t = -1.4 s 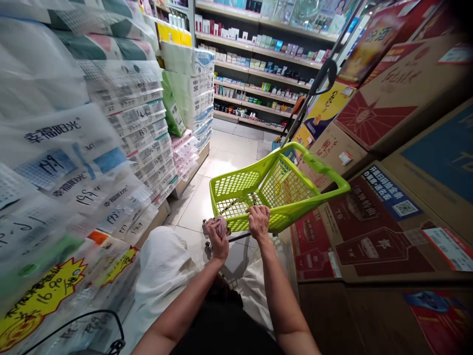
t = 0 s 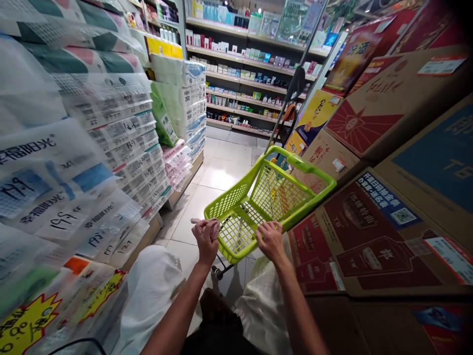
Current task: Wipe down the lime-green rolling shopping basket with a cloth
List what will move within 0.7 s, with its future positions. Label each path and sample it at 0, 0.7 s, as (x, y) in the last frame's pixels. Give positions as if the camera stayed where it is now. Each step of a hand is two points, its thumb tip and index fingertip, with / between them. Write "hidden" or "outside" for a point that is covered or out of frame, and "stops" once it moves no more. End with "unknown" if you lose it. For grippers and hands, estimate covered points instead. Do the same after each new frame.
pale pink cloth: (212, 229) (215, 211)
left hand: (210, 231)/(213, 220) (217, 214)/(217, 211)
right hand: (256, 232)/(255, 237) (242, 245)/(250, 253)

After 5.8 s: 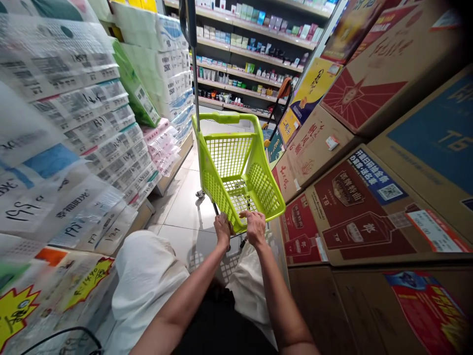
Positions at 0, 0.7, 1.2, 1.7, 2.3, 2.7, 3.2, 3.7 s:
pale pink cloth: hidden (237, 216) (229, 194) (205, 176) (172, 159) (178, 173) (193, 184) (214, 196)
right hand: (249, 213)/(238, 215) (255, 219)/(242, 224) (262, 214)/(256, 223) (242, 209)/(241, 212) (235, 202)/(234, 203) (236, 204)/(237, 206) (237, 207)/(236, 205) (263, 208)/(255, 203)

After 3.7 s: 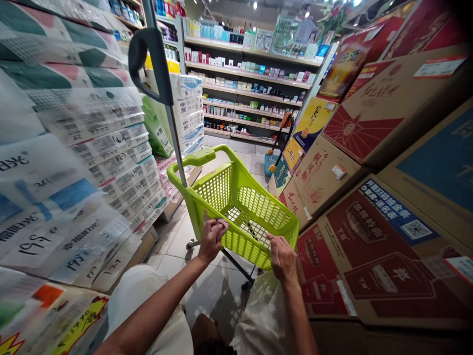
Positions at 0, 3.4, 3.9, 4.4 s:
lime-green rolling shopping basket: (236, 209) (247, 209) stops
pale pink cloth: (221, 227) hidden hidden (214, 237)
right hand: (273, 243)/(264, 236) (248, 231)/(247, 225) stops

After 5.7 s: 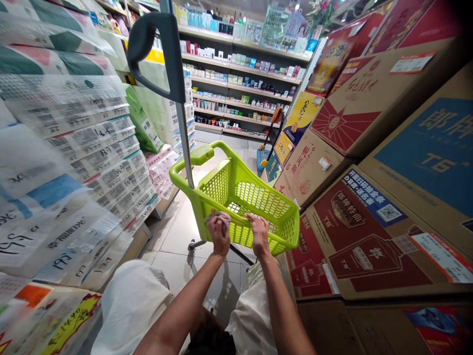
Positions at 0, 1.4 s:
lime-green rolling shopping basket: (238, 201) (245, 210)
pale pink cloth: (221, 220) (185, 197)
left hand: (224, 223)/(226, 218) (189, 203)/(188, 192)
right hand: (254, 223)/(244, 215) (237, 218)/(231, 218)

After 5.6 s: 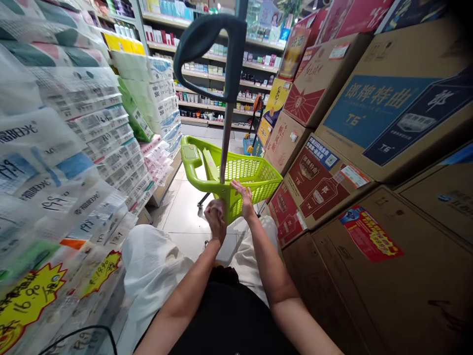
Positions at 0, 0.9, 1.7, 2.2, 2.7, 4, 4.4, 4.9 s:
pale pink cloth: hidden (201, 176) (199, 169) (204, 170) (201, 164) (223, 178) (218, 169) (205, 166)
right hand: (244, 187)/(229, 183) (222, 198)/(214, 187) (232, 197)/(220, 188) (246, 196)/(233, 192) (238, 191)/(229, 188) (256, 194)/(246, 194) (254, 189)/(244, 189) (252, 194)/(242, 193)

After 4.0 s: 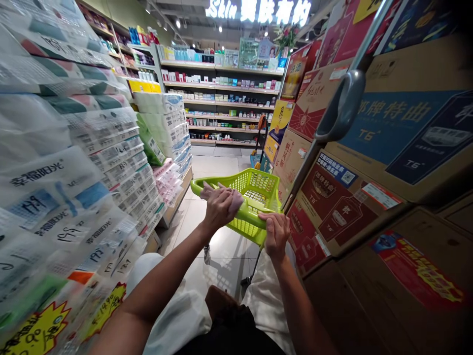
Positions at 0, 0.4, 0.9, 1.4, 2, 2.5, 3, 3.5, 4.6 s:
pale pink cloth: (234, 201) (228, 192) (215, 190) (209, 188) (217, 193) (199, 201) (201, 205) (221, 206) (211, 190)
left hand: (237, 200)/(238, 197) (239, 197)/(237, 195) (243, 193)/(239, 195) (216, 188)/(218, 188) (222, 196)/(220, 187) (206, 203)/(196, 197) (210, 205)/(202, 201) (223, 206)/(217, 200) (234, 188)/(226, 192)
right hand: (270, 220)/(259, 219) (267, 214)/(256, 214) (266, 219)/(255, 218) (265, 218)/(255, 217) (283, 216)/(270, 217) (268, 215)/(259, 216) (279, 213)/(269, 217) (255, 202)/(254, 203) (260, 201)/(256, 200)

